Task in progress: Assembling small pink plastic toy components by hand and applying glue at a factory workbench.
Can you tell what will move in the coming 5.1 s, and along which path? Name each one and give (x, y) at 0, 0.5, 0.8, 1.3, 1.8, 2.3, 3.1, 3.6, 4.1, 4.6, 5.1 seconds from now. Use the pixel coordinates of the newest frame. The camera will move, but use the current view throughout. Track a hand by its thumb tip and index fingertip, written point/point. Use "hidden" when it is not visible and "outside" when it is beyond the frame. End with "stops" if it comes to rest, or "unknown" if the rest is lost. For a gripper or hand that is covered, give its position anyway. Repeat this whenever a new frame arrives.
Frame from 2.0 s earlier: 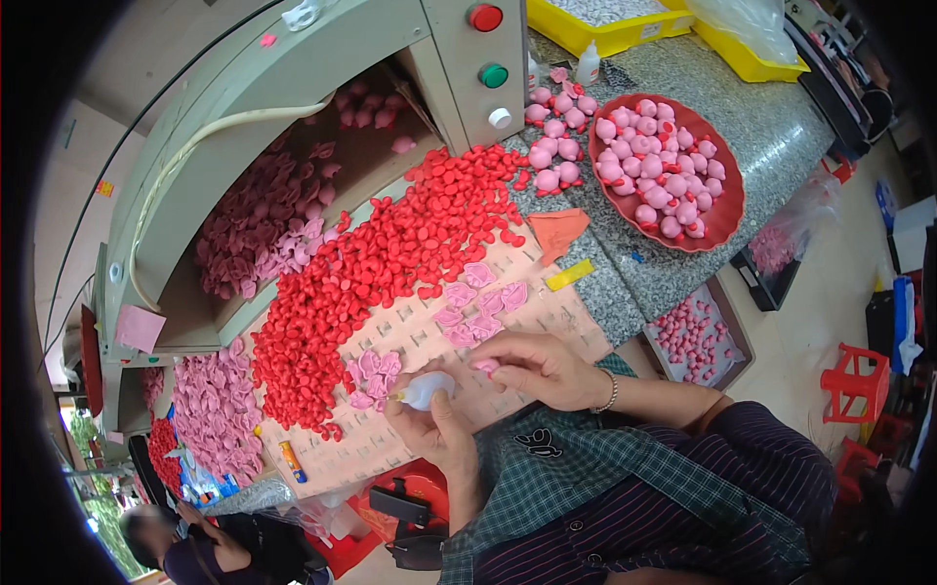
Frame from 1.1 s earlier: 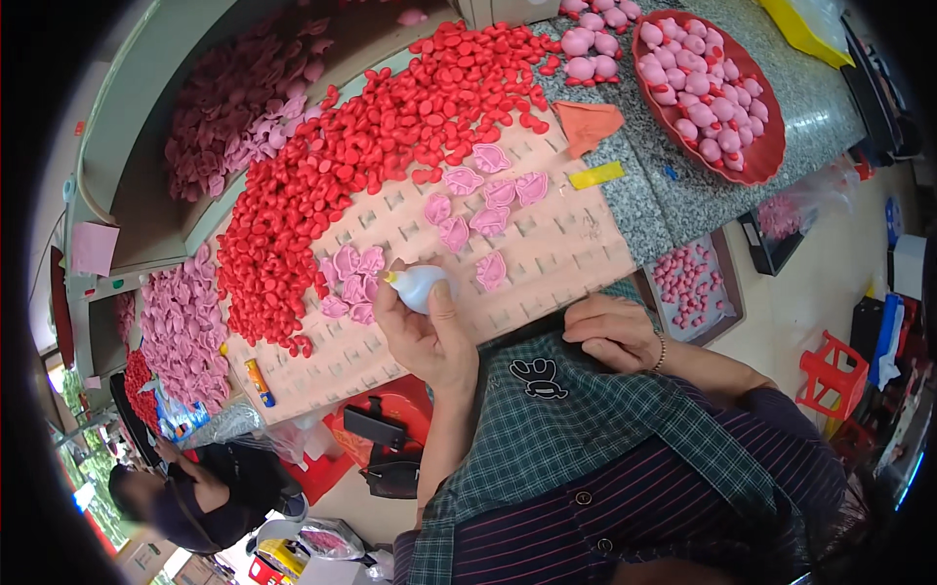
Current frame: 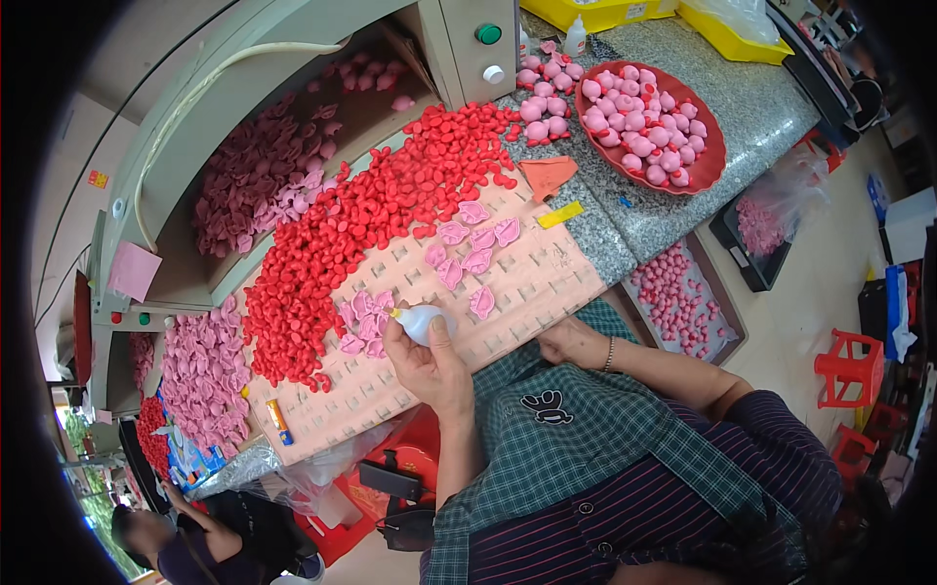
white glue bottle with yellow nozzle: (423, 323) (420, 332) (422, 338) (513, 360) hidden hidden hidden hidden (504, 401) hidden hidden
orange cloth scrap: (548, 175) (548, 175) (548, 175) (539, 262) (533, 291) (536, 321) (541, 302) (589, 221) (524, 339) (527, 326) (528, 335)
left hand: (436, 322)/(403, 307) (432, 326)/(406, 316) (432, 323)/(412, 314) (510, 326)/(519, 315) (532, 318)/(526, 329) (533, 335)/(526, 345) (540, 332)/(537, 340) (527, 361)/(527, 371) (512, 349)/(522, 364) (522, 348)/(525, 358) (522, 349)/(524, 361)
right hand: (554, 363)/(528, 347) (511, 310)/(497, 295) (545, 227)/(542, 210) (558, 242)/(550, 236) (555, 281)/(536, 288) (559, 326)/(545, 325) (562, 313)/(552, 312) (609, 213)/(597, 210) (535, 328)/(520, 324) (538, 339)/(525, 336) (546, 343)/(538, 338)

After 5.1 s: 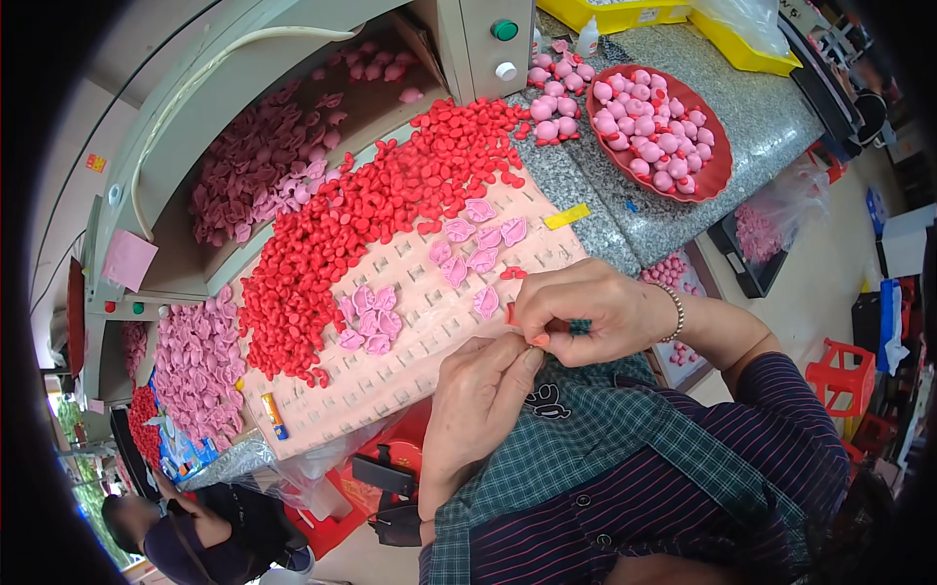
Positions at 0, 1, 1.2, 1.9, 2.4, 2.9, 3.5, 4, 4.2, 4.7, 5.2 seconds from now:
white glue bottle with yellow nozzle: hidden (496, 407) (503, 394) hidden hidden (448, 339) (424, 308) stops
pink plastic toy half-shell: (486, 301) (486, 301) (486, 301) (486, 301) (486, 301) (486, 301) (486, 301) (486, 301) (486, 301) (483, 325) (476, 340)
red plastic toy feet piece: (512, 273) (512, 273) (512, 273) (512, 273) (512, 273) (512, 273) (518, 271) (498, 362) (486, 348) (465, 355) (467, 354)
orange cloth scrap: (536, 336) (572, 245) (519, 308) (523, 310) (562, 156) (567, 160) stops
left hand: (529, 350)/(530, 361) (506, 361)/(517, 373) (508, 348)/(524, 362) (516, 353)/(523, 361) (484, 339)/(483, 332) (470, 339)/(438, 314) (450, 322)/(392, 310) (484, 358)/(499, 341) (493, 360)/(477, 334) (483, 364)/(466, 341) (480, 361)/(457, 337)
right hand: (554, 345)/(547, 340) (580, 238)/(574, 234) (538, 305)/(523, 300) (546, 309)/(539, 305) (582, 189)/(566, 176) (583, 186)/(577, 166) (522, 285)/(513, 269) (502, 360)/(491, 348) (509, 347)/(488, 325) (492, 326)/(481, 313) (484, 339)/(467, 329)

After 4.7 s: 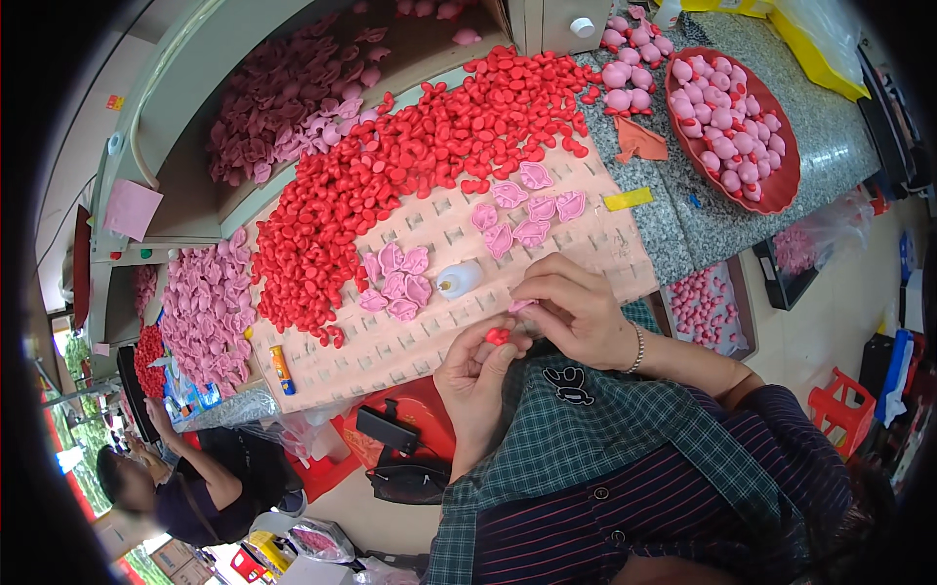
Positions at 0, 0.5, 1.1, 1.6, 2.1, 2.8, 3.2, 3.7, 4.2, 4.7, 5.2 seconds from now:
pink plastic toy half-shell: (523, 306) (512, 322) (506, 332) (517, 323) (522, 330) (517, 317) (512, 318) (522, 335) (515, 337) stops
left hand: (514, 346)/(500, 318) (511, 340)/(490, 313) (492, 341)/(481, 316) (517, 349)/(498, 322) (519, 346)/(501, 327) (511, 341)/(487, 314) (508, 343)/(484, 309) (505, 353)/(487, 324) (525, 360)/(485, 334) (513, 358)/(483, 334) (514, 354)/(488, 332)
right hand: (531, 307)/(523, 293) (521, 321)/(504, 309) (518, 337)/(503, 326) (527, 318)/(504, 315) (531, 334)/(510, 331) (525, 325)/(511, 321) (515, 326)/(506, 324) (525, 345)/(512, 330) (533, 353)/(511, 319) (525, 354)/(510, 331) (529, 350)/(515, 336)

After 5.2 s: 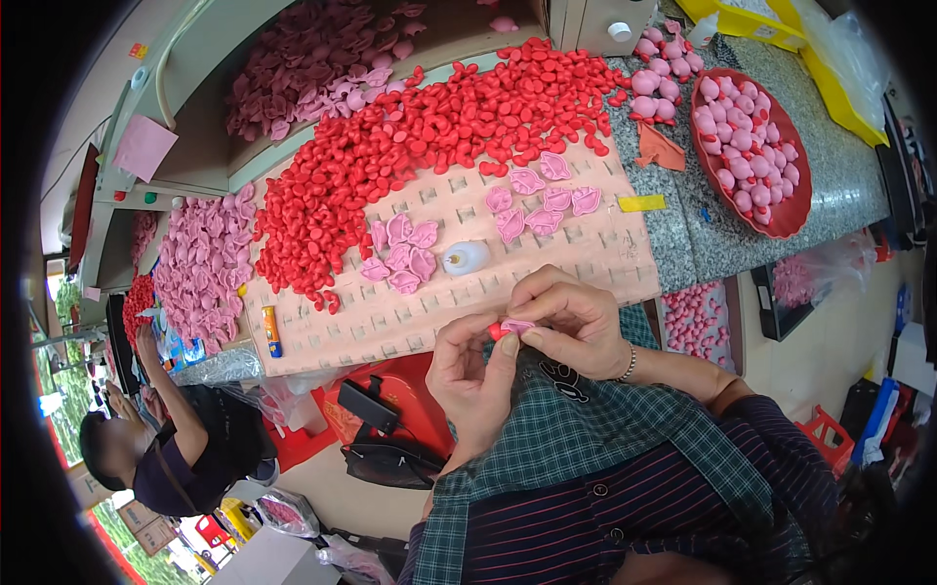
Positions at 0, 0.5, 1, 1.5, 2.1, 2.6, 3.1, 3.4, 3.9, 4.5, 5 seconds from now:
white glue bottle with yellow nozzle: (466, 257) (466, 257) (466, 257) (466, 257) (466, 257) (468, 258) (415, 310) (411, 321) (433, 339) stops
pink plastic toy half-shell: (517, 326) (500, 323) (504, 325) (503, 315) (531, 276) (531, 271) (521, 272) (519, 269) (517, 269) stops
red plastic toy feet piece: (498, 332) (482, 325) (486, 327) (512, 333) (540, 295) (540, 289) (530, 289) (528, 286) (524, 286) stops
left hand: (512, 340)/(489, 314) (488, 331)/(478, 307) (488, 332)/(492, 313) (491, 329)/(489, 317) (470, 298)/(414, 274) (476, 275)/(440, 253) (402, 316)/(411, 276) (397, 327)/(400, 291) (424, 345)/(418, 311) (444, 340)/(421, 320) (441, 331)/(420, 318)
right hand: (528, 337)/(516, 320) (522, 347)/(495, 310) (515, 341)/(492, 312) (511, 345)/(494, 294) (559, 290)/(519, 255) (557, 291)/(521, 252) (542, 293)/(512, 250) (538, 291)/(512, 247) (535, 293)/(509, 248) stops

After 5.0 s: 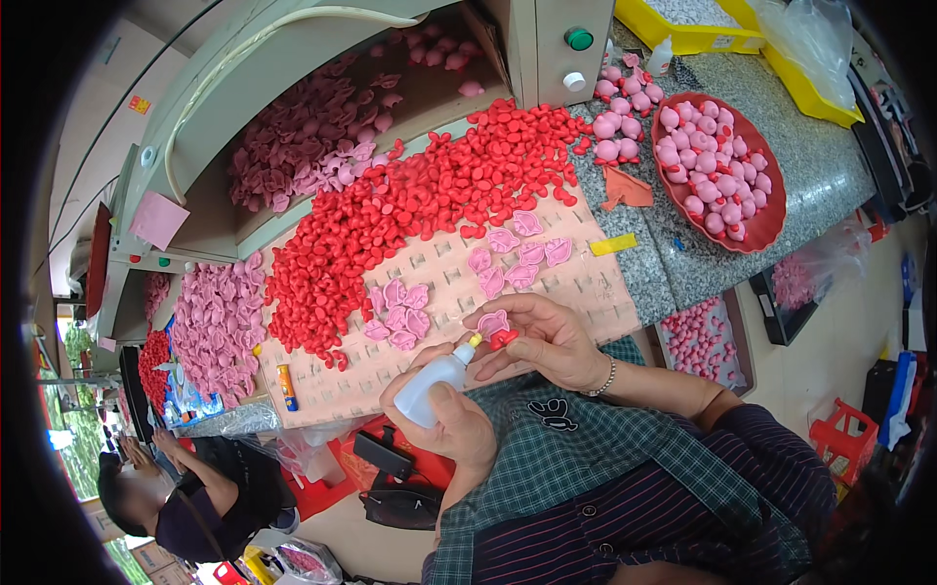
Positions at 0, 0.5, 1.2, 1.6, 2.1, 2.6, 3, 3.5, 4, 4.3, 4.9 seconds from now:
right hand: (512, 341)/(486, 304) (507, 342)/(482, 304) (505, 337)/(477, 301) (507, 334)/(478, 303) (509, 334)/(480, 303) (507, 335)/(480, 304) (510, 336)/(482, 307) (510, 331)/(483, 296) (514, 326)/(487, 290) stops

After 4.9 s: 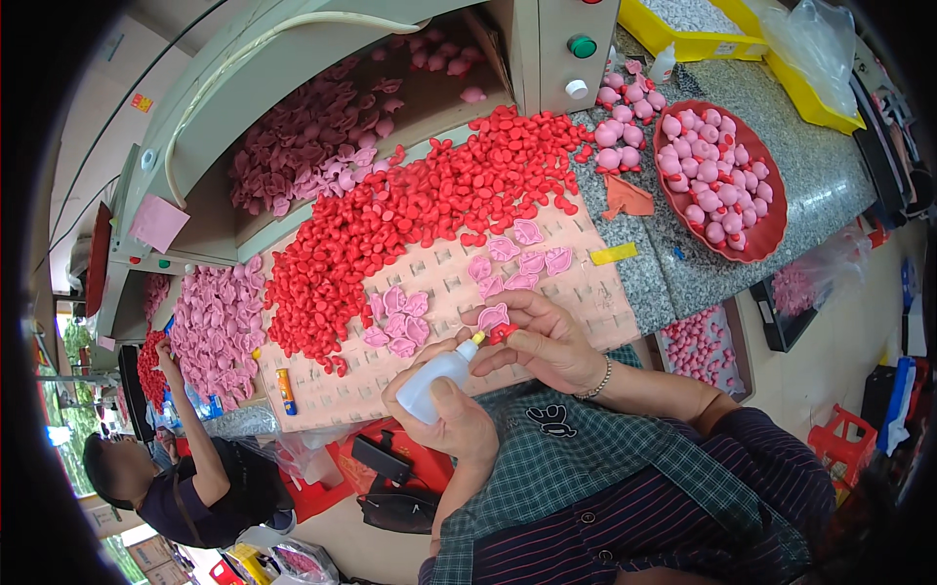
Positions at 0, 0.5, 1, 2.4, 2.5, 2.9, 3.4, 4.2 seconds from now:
left hand: (437, 378)/(418, 369) (438, 374)/(417, 367) (439, 371)/(417, 365) (450, 373)/(423, 369) (452, 374)/(425, 370) (455, 376)/(427, 374) (463, 380)/(431, 378) (430, 384)/(410, 381)

